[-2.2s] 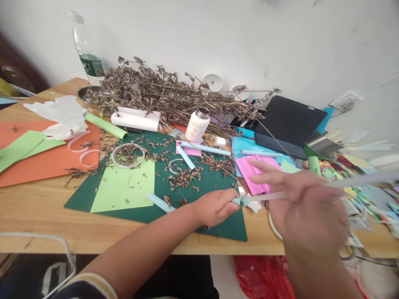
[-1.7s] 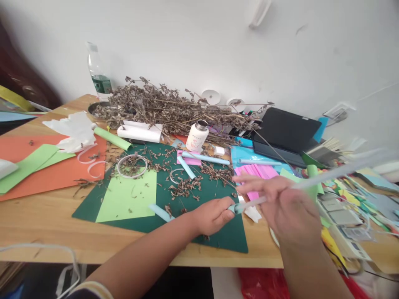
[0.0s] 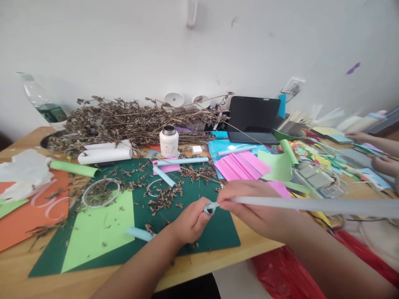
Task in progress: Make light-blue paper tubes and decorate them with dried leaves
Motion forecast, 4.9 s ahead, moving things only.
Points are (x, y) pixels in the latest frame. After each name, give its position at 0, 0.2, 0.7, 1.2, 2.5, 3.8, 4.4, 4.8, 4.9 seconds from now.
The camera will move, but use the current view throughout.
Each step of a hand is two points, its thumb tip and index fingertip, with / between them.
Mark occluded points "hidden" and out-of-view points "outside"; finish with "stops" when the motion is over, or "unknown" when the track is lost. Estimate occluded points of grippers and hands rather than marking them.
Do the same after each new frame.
light-blue paper tube: (209, 208) (211, 215) (209, 211) (208, 209) (210, 211) (211, 211) (209, 208) (211, 215) (202, 212)
long translucent glue stick: (290, 203) (293, 210) (278, 209) (252, 189) (251, 196) (253, 206) (255, 209) (233, 207) (229, 207)
left hand: (209, 219)/(212, 220) (211, 222)/(214, 222) (209, 219)/(214, 217) (208, 216)/(213, 218) (210, 216)/(215, 216) (211, 218)/(218, 216) (209, 217)/(215, 216) (208, 220)/(212, 220) (202, 223)/(211, 219)
right hand: (220, 204)/(217, 209) (223, 207)/(221, 209) (231, 211)/(227, 215) (227, 200)/(226, 209) (223, 205)/(224, 213) (225, 205)/(222, 211) (221, 207)/(221, 216) unknown

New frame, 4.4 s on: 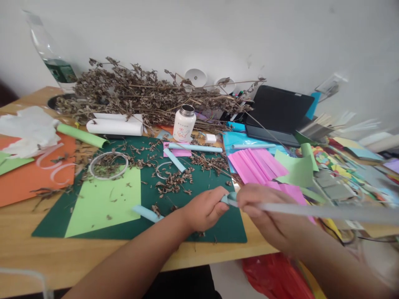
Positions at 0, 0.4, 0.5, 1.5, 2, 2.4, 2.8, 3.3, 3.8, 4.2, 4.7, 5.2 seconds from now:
light-blue paper tube: (226, 199) (231, 207) (225, 202) (153, 226) (149, 252) (155, 275) (158, 283) (161, 281) (142, 275) (142, 269) (130, 247) (226, 217)
long translucent glue stick: (305, 210) (262, 203) (255, 201) (215, 195) (215, 195) (215, 195) (215, 195) (215, 195) (215, 195) (215, 195) (215, 195) (284, 161)
left hand: (229, 208)/(230, 208) (231, 211)/(229, 212) (227, 214)/(232, 210) (143, 190)/(149, 188) (142, 205)/(146, 203) (113, 226)/(138, 221) (117, 285)/(134, 254) (136, 255)/(153, 243) (130, 230)/(140, 235) (132, 228)/(141, 233) (129, 248)/(142, 228) (245, 226)/(222, 226)

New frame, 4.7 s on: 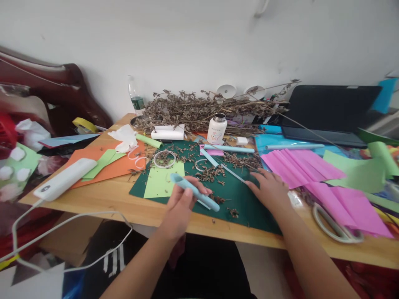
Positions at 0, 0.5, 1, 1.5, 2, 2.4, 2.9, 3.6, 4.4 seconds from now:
light-blue paper tube: (190, 189) (256, 195) (251, 193) (250, 194) stops
long translucent glue stick: (244, 182) (305, 143) (368, 140) (336, 132) (346, 149) (369, 143) (263, 174) (261, 172) (364, 121)
left hand: (191, 188)/(195, 183) (274, 202)/(253, 202) (264, 199)/(255, 201) (265, 200)/(250, 202) (265, 201)/(251, 203) (266, 201)/(258, 204) (266, 203)/(259, 206) (266, 201)/(255, 204) (265, 200)/(255, 205)
right hand: (247, 182)/(249, 176) (294, 161)/(295, 159) (309, 167)/(298, 168) (310, 144)/(310, 148) (376, 154)/(331, 178) (368, 152)/(332, 183) (333, 149)/(318, 178) (340, 136)/(316, 175) unknown

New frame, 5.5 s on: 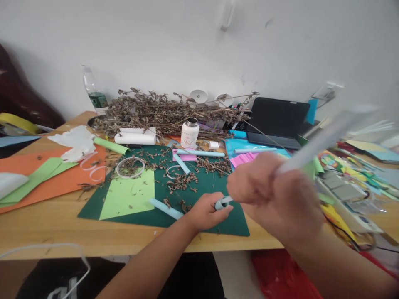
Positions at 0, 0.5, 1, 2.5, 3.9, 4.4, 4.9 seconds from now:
light-blue paper tube: (219, 204) (217, 205) (191, 189) (167, 249) (158, 229) (142, 155) (172, 173)
long translucent glue stick: (287, 166) (308, 180) (244, 194) (221, 193) stops
left hand: (232, 209)/(225, 212) (229, 208)/(223, 210) (183, 167)/(186, 174) (155, 202)/(167, 203) (160, 201)/(172, 196) (144, 140)/(147, 139) (173, 174)/(168, 175)
right hand: (280, 175)/(263, 202) (269, 185)/(255, 208) (238, 192)/(236, 198) outside/(168, 283) (155, 277)/(145, 274) (191, 166)/(189, 163) (185, 174)/(187, 176)

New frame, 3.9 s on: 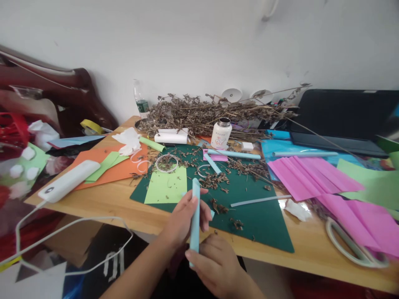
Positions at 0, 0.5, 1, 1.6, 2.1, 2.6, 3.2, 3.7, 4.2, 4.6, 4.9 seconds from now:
light-blue paper tube: (195, 218) (180, 150) (204, 169) (199, 164) (199, 165) (199, 165) (202, 165) (205, 171) (209, 173) (211, 179) (213, 179)
pinch of dried leaves: hidden hidden hidden hidden hidden hidden (257, 164) (260, 157) (233, 159) (228, 167) (230, 169)
left hand: (197, 193)/(207, 191) (182, 137)/(184, 137) (205, 171)/(201, 171) (202, 167)/(199, 167) (204, 166)/(197, 169) (204, 166)/(196, 170) (207, 167)/(201, 169) (211, 173)/(206, 172) (213, 176)/(212, 173) (216, 183)/(213, 183) (219, 183)/(216, 181)
right hand: (194, 260)/(186, 254) (224, 164)/(221, 161) (217, 172)/(218, 174) (211, 185)/(211, 179) (255, 162)/(254, 161) (268, 168)/(270, 167) (250, 167)/(253, 165) (256, 157)/(256, 156) (231, 160)/(233, 155) (224, 165)/(223, 161) (227, 167)/(226, 164)

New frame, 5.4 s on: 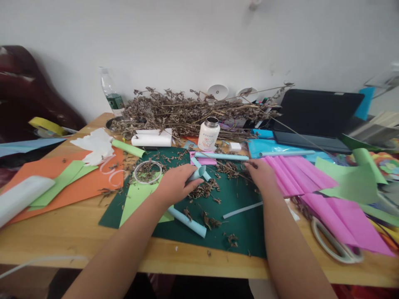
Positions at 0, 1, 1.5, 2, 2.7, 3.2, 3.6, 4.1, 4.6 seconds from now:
light-blue paper tube: (196, 174) (200, 182) (199, 186) (199, 185) (199, 184) (201, 185) (200, 181) (199, 181) (196, 178)
left hand: (201, 180)/(193, 179) (203, 187)/(208, 176) (204, 192)/(207, 182) (203, 190)/(200, 183) (203, 190)/(200, 183) (205, 191)/(197, 187) (203, 188)/(195, 185) (203, 186)/(194, 184) (200, 182)/(192, 180)
right hand: (245, 164)/(244, 164) (244, 166)/(243, 165) (213, 185)/(210, 182) (210, 196)/(202, 189) (211, 191)/(205, 187) (214, 192)/(205, 188) (220, 182)/(213, 177) (233, 172)/(228, 170) (229, 177)/(230, 172)

